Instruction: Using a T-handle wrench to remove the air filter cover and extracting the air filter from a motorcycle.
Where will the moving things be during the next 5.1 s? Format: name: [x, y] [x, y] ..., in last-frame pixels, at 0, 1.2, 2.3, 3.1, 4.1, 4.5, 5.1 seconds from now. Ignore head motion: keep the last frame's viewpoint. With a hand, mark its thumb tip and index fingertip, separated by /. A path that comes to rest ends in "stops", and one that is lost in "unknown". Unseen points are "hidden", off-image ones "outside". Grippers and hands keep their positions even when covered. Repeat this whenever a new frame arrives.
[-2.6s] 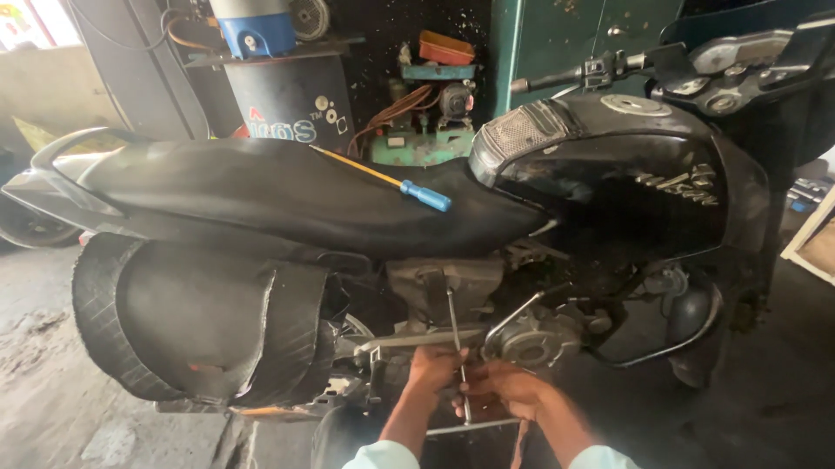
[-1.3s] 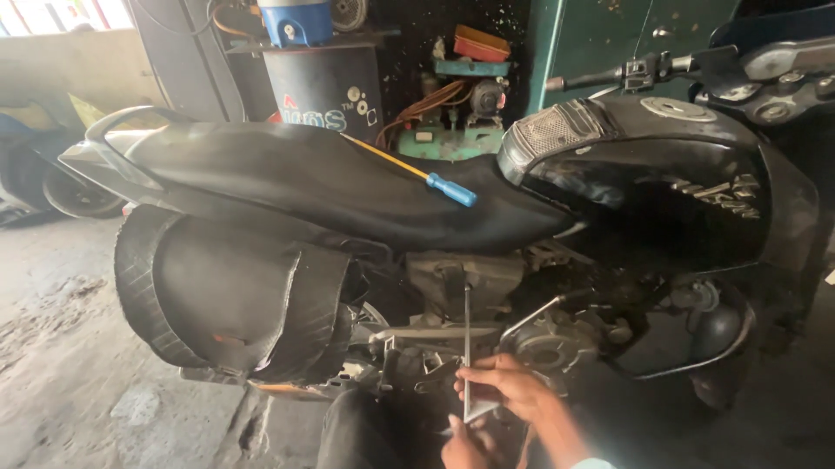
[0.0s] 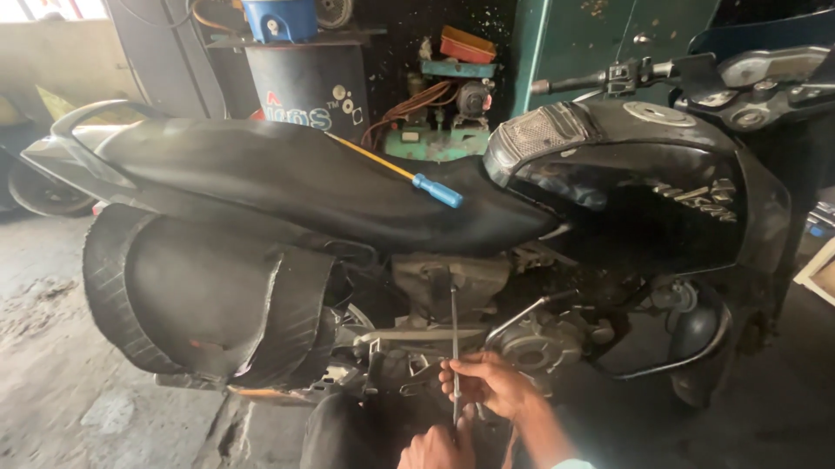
steel T-handle wrench: [455, 358] [462, 363] [460, 357] [466, 361] [464, 377] [465, 372] [460, 369]
right hand: [455, 366]/[444, 369] [458, 369]/[453, 373] [458, 369]/[455, 368] [459, 376]/[461, 383] [467, 381]/[456, 384] [466, 375]/[456, 380] [464, 392]/[449, 390]

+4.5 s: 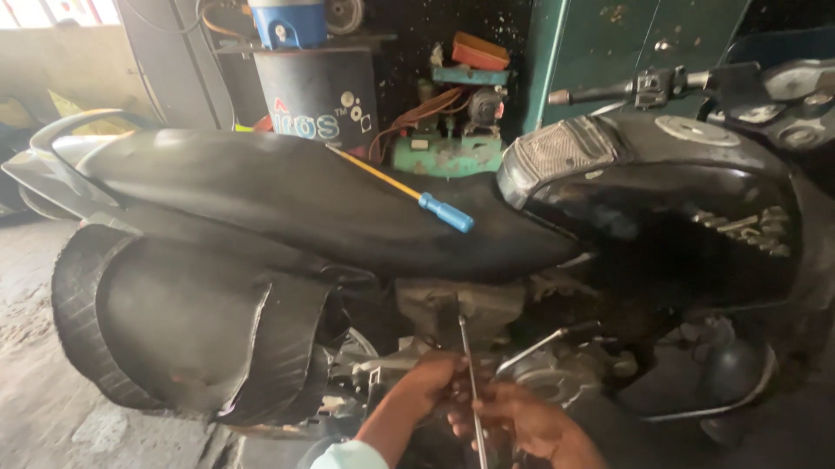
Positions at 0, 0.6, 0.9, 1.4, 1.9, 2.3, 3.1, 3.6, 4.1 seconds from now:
steel T-handle wrench: [472, 388] [467, 385] [466, 389] [461, 388] [474, 412] [477, 407] [473, 413] stops
left hand: [470, 358]/[477, 367] [463, 347]/[467, 353] [457, 340]/[462, 345] [457, 326]/[461, 337] [465, 321]/[457, 333] [467, 321]/[461, 336] [469, 323]/[462, 337] [463, 314]/[458, 328] [464, 319]/[451, 321]
right hand: [473, 394]/[463, 398] [470, 409]/[455, 406] [459, 410]/[457, 416] [470, 405]/[460, 401] [477, 400]/[460, 399] [471, 410]/[464, 403] [468, 413]/[464, 409] [460, 414]/[459, 421] [461, 417]/[460, 424]

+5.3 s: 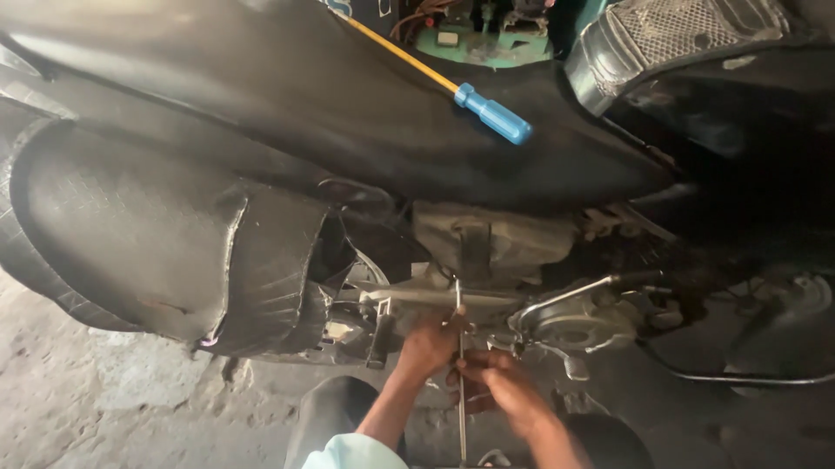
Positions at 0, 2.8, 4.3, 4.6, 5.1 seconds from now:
steel T-handle wrench: [461, 369] [457, 337] [476, 367] stops
left hand: [459, 312]/[451, 313] [531, 417]/[492, 415] [484, 344]/[473, 347] [475, 334]/[483, 340] [473, 330]/[481, 337]
right hand: [460, 362]/[450, 365] [397, 387]/[413, 370] [467, 400]/[474, 400] [473, 385]/[464, 384] [474, 379]/[464, 381]

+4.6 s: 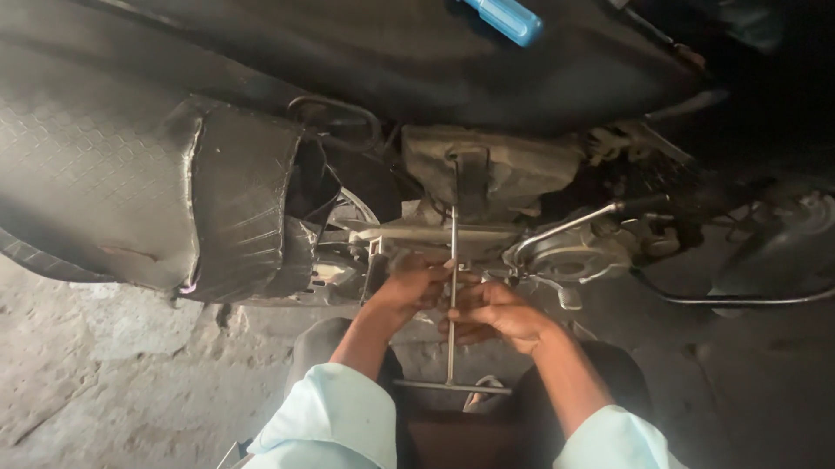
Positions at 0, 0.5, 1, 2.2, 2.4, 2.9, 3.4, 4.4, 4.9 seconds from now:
steel T-handle wrench: [453, 297] [451, 295] [453, 299] [463, 300] [459, 306] [458, 307] [463, 311] [473, 302] [477, 291]
left hand: [455, 262]/[463, 267] [452, 258]/[461, 264] [457, 257]/[462, 267] [437, 238]/[447, 247] [433, 225]/[443, 230] [439, 219]/[448, 228] [413, 227]/[429, 243] [483, 251]/[478, 260] [487, 249]/[481, 247]
right hand: [452, 312]/[443, 312] [453, 306]/[443, 309] [455, 304]/[447, 299] [449, 304]/[447, 304] [453, 300]/[445, 303] [450, 327]/[451, 308] [468, 326]/[459, 304] [493, 344]/[478, 339] unknown

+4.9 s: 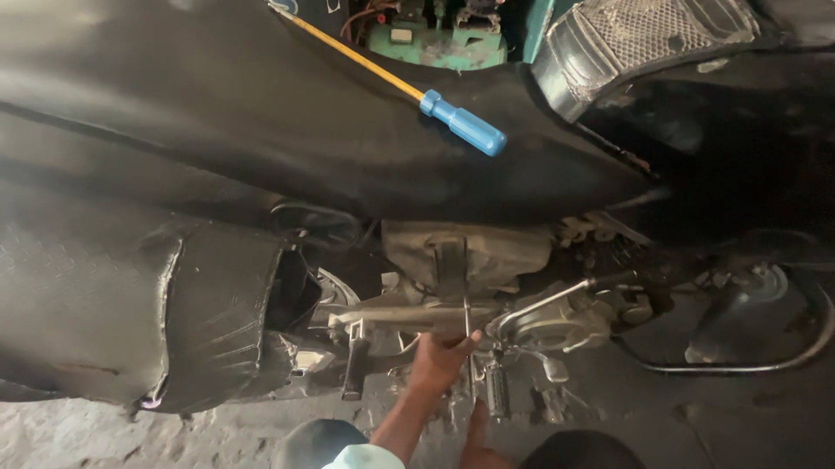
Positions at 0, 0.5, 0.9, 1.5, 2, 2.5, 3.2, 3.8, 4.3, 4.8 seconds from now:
steel T-handle wrench: [471, 380] [473, 374] [478, 379] [467, 378] [465, 378] [472, 378] [457, 377] [463, 377] [479, 406] [478, 400]
left hand: [477, 336]/[471, 333] [484, 343]/[476, 356] [482, 342]/[478, 355] [469, 352]/[474, 371] [467, 348]/[470, 361] [472, 355]/[460, 368] [453, 348]/[462, 358] [464, 343]/[456, 363] [481, 356]/[470, 366] [481, 348]/[482, 365]

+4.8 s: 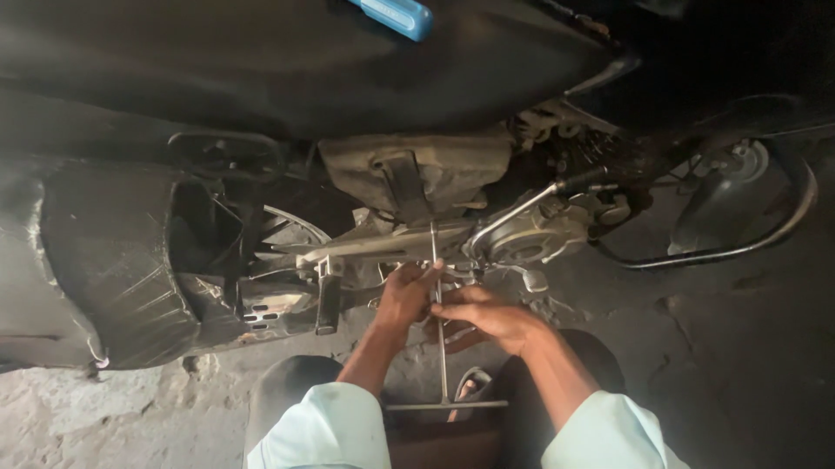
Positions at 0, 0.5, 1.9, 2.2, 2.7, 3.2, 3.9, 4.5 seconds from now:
steel T-handle wrench: [440, 315] [446, 307] [443, 326] [444, 325] [442, 335] [441, 308] [487, 255] [474, 244]
left hand: [440, 264]/[444, 280] [443, 259]/[447, 274] [436, 229]/[441, 237] [435, 223]/[432, 233] [413, 226]/[420, 237] [335, 233]/[348, 258] [415, 232]/[397, 223] [407, 231]/[397, 234]
right hand: [432, 310]/[431, 315] [434, 307]/[435, 311] [439, 310]/[438, 322] [445, 316]/[438, 323] [445, 334]/[435, 331] [437, 314]/[428, 311] [467, 257]/[465, 253] [443, 243]/[453, 229]

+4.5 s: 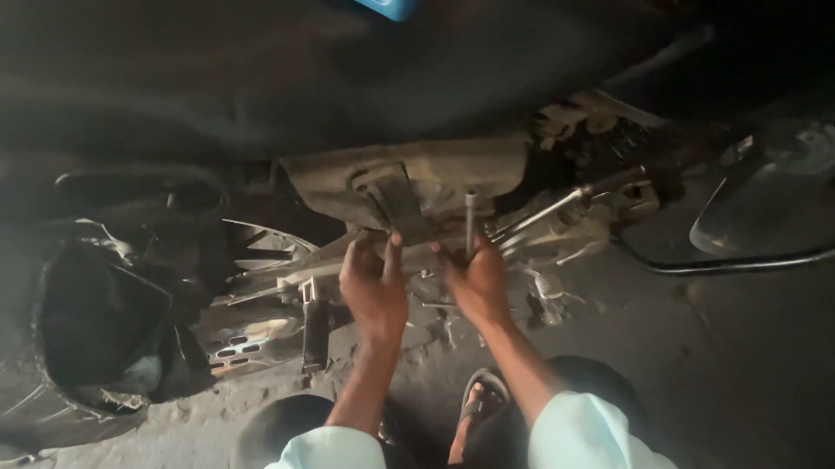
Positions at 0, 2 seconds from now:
steel T-handle wrench: [470, 248] [402, 172]
dark metal cover bracket: [397, 206] outside
blue-handled yellow screwdriver: [378, 5] [267, 82]
left hand: [395, 237]/[385, 240] outside
right hand: [436, 247]/[446, 231] [358, 186]/[333, 188]

